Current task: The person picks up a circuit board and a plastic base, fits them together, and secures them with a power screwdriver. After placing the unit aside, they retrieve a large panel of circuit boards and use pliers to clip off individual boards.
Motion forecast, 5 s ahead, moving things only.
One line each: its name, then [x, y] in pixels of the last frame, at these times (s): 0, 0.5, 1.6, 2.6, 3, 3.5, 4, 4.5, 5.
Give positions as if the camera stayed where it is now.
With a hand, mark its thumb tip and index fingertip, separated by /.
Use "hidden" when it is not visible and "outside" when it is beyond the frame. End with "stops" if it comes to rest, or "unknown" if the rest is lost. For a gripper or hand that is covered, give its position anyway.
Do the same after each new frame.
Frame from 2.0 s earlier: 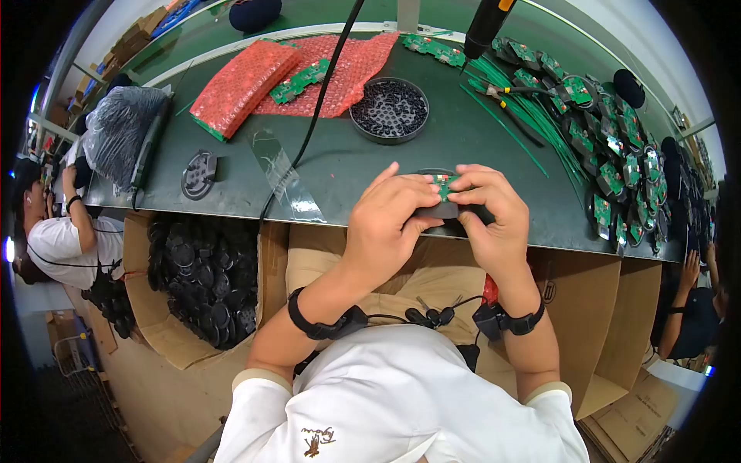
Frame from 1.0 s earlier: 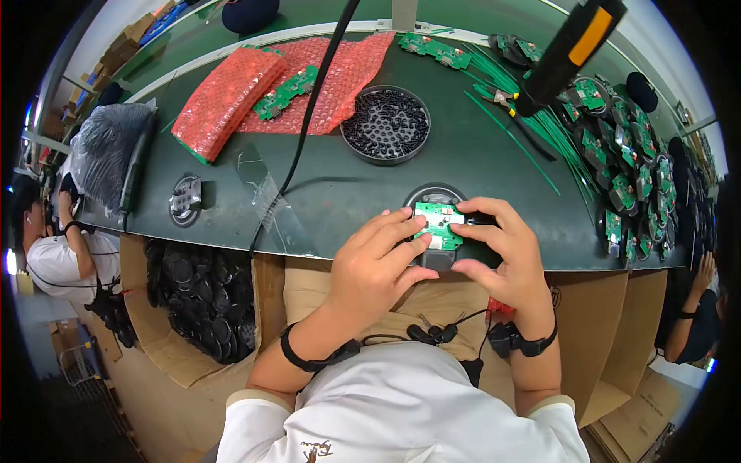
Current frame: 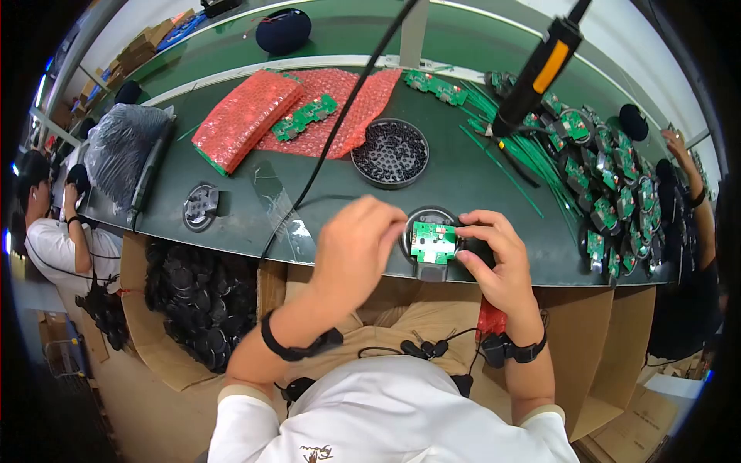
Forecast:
black and orange power screwdriver: [537, 75] [554, 102] [546, 156] [533, 153] [539, 154] [522, 149] [524, 147] [509, 142] [550, 113]
left hand: [400, 235]/[398, 221] [395, 151]/[392, 149] [412, 233]/[414, 226] [418, 248]/[419, 233] [426, 280]/[418, 234] [433, 286]/[424, 243] [433, 286]/[425, 243] [432, 285]/[424, 245] [424, 283]/[424, 244]
right hand: [463, 252]/[463, 233] [540, 125]/[550, 90] [622, 166]/[499, 118] [548, 141]/[469, 132] [539, 140]/[476, 130] [495, 137]/[458, 131] [469, 143]/[449, 149] [429, 165]/[433, 164] [531, 109]/[534, 99]

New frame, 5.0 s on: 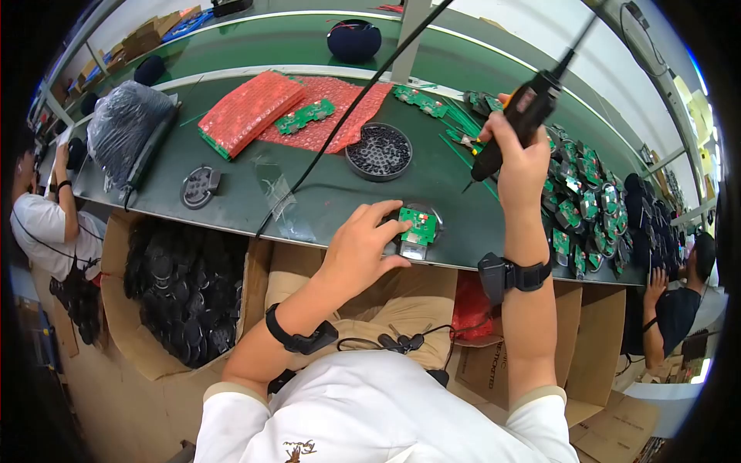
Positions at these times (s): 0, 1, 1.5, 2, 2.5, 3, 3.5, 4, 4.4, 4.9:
black and orange power screwdriver: [518, 125] [466, 73] stops
round black plastic base: [418, 228] [570, 238] [593, 238] [626, 250] hidden hidden hidden hidden hidden hidden
round black plastic base: [200, 186] [200, 186] [200, 186] [200, 186] [200, 186] [272, 198] [388, 220] [405, 212] stops
green circuit board: [320, 110] [320, 110] [320, 110] [320, 110] [320, 110] [320, 110] [320, 110] [318, 109] [313, 104] [443, 238]
green circuit board: [291, 122] [291, 122] [291, 122] [291, 122] [291, 122] [291, 122] [291, 122] [295, 119] [295, 118] [391, 246]
left hand: [406, 260]/[407, 224] [401, 218]/[408, 207] [399, 217]/[405, 210] [398, 217]/[403, 210] [394, 220]/[397, 213] [224, 182]/[208, 163] [380, 258]/[400, 239] [298, 120]/[289, 108] [301, 133]/[292, 109] [401, 266]/[422, 217]
right hand: [497, 111]/[499, 105] [571, 260]/[577, 260] [598, 259]/[604, 261] [634, 255]/[636, 255] [629, 241]/[630, 239] [494, 232]/[494, 233] [467, 239]/[468, 238] [446, 236]/[449, 236] [451, 241]/[454, 239] [443, 234]/[438, 223]

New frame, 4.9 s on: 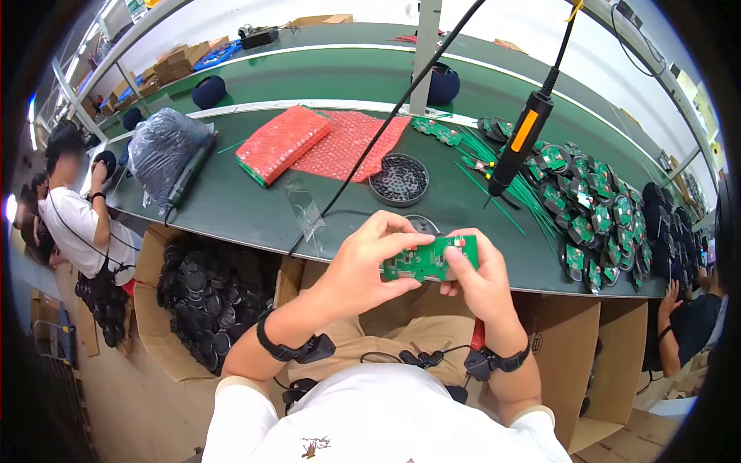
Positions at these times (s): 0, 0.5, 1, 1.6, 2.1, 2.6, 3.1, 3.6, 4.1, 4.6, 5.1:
round black plastic base: [419, 228] [419, 228] [419, 228] [419, 228] [413, 236] [414, 235] [420, 247] [428, 245] stops
green circuit board: [455, 256] [456, 259] [454, 260] [457, 262] [433, 233] [422, 242] [424, 243] hidden hidden hidden hidden
green circuit board: [406, 263] [422, 262] [414, 264] [317, 165] [312, 169] stops
left hand: [411, 277]/[428, 235] [428, 260]/[432, 239] [420, 261]/[425, 239] [308, 143]/[309, 126] [413, 272]/[411, 216] [410, 274]/[411, 221] [411, 264]/[413, 231] [417, 252]/[423, 230] stops
right hand: [448, 250]/[445, 240] [445, 251]/[457, 252] [448, 251]/[455, 249] [461, 264]/[459, 248] [436, 233]/[441, 213] [424, 239]/[427, 224] [434, 263]/[428, 240] [435, 252]/[434, 235] stops

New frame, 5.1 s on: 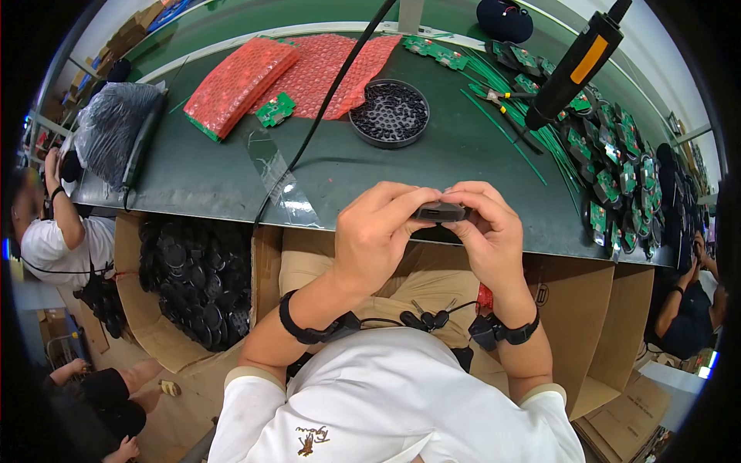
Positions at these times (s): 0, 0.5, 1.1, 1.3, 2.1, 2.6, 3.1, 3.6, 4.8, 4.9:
black and orange power screwdriver: [574, 69] [574, 69] [574, 69] [574, 69] [574, 69] [574, 69] [574, 69] [574, 69] [554, 94] [548, 92]
round black plastic base: [440, 213] [439, 214] [438, 215] [436, 215] [428, 211] [430, 208] [434, 199] stops
left hand: [424, 214]/[433, 189] [420, 215]/[429, 191] [422, 215]/[430, 189] [418, 213]/[430, 188] [423, 263]/[424, 222] [425, 262]/[423, 221] [438, 251]/[430, 209] [394, 132]/[394, 123] [426, 198]/[431, 183] [426, 200]/[430, 183]
right hand: [446, 219]/[444, 198] [460, 213]/[448, 201] [460, 210]/[448, 203] [460, 213]/[449, 204] [448, 241]/[442, 223] [444, 204]/[444, 196] [451, 195]/[449, 185] [508, 145]/[520, 119] [512, 70]/[491, 59] [494, 59]/[484, 54]

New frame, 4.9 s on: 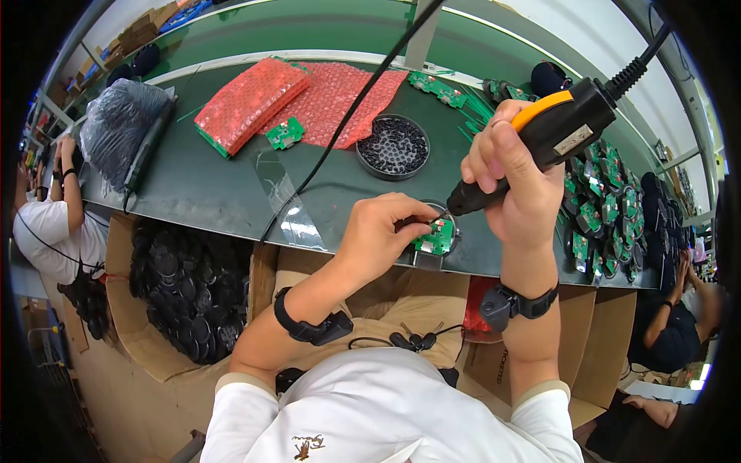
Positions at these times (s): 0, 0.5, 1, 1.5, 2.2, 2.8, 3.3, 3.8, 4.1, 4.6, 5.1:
black and orange power screwdriver: [538, 142] [542, 148] [544, 153] [527, 152] [518, 153] [507, 146] [514, 144] [550, 108] stops
round black plastic base: [433, 235] [433, 235] [433, 235] [430, 230] [430, 230] [431, 230] [432, 233] [436, 235] [483, 254] [642, 249] hidden
green circuit board: [434, 236] [434, 236] [434, 236] [432, 232] [432, 232] [433, 232] [433, 234] [435, 240] [483, 258] [643, 248] hidden
left hand: [424, 229]/[429, 215] [423, 229]/[430, 214] [426, 231]/[434, 213] [431, 275]/[429, 232] [431, 273]/[427, 233] [432, 273]/[427, 233] [431, 274]/[426, 233] [432, 281]/[422, 226] [471, 297]/[470, 234] [416, 231]/[421, 217] [417, 231]/[418, 222]
right hand: [499, 120]/[490, 111] [496, 123]/[494, 116] [504, 132]/[505, 131] [468, 137]/[475, 126] [460, 140]/[467, 132] [431, 146]/[449, 140] [451, 138]/[456, 121] [508, 213]/[519, 196] [506, 260]/[508, 244] [643, 261]/[641, 262] [642, 258]/[643, 254]

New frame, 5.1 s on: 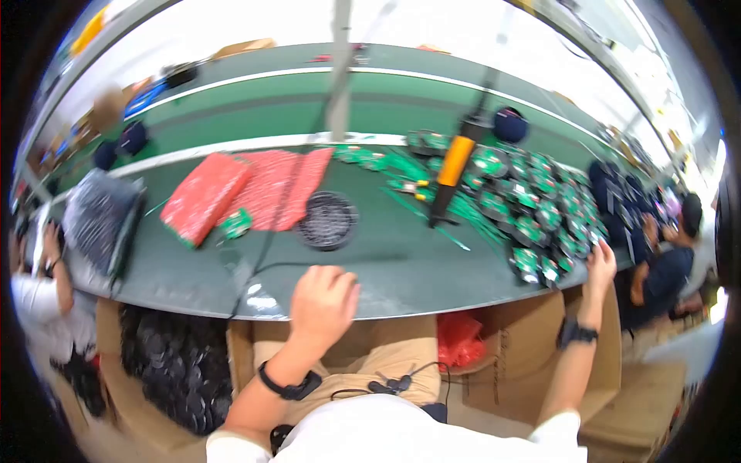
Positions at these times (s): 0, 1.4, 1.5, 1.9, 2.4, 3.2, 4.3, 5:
green circuit board: [236, 225] [325, 278] [326, 277] [326, 277] [326, 277] [326, 277] [375, 270] [395, 279]
round black plastic base: hidden hidden hidden hidden hidden [192, 363] [311, 317] [354, 289]
left hand: [353, 288]/[352, 280] [308, 309]/[297, 296] [257, 313]/[248, 306] [194, 362]/[189, 356] [209, 384]/[206, 369] [182, 361]/[181, 353] [295, 295]/[310, 283] [366, 328]/[371, 300]
right hand: [597, 244]/[598, 239] [405, 290]/[407, 292] [404, 289]/[407, 291] [405, 285]/[407, 286] [407, 282]/[409, 283] [407, 285]/[409, 288] [377, 289]/[384, 266] [406, 281]/[408, 271]

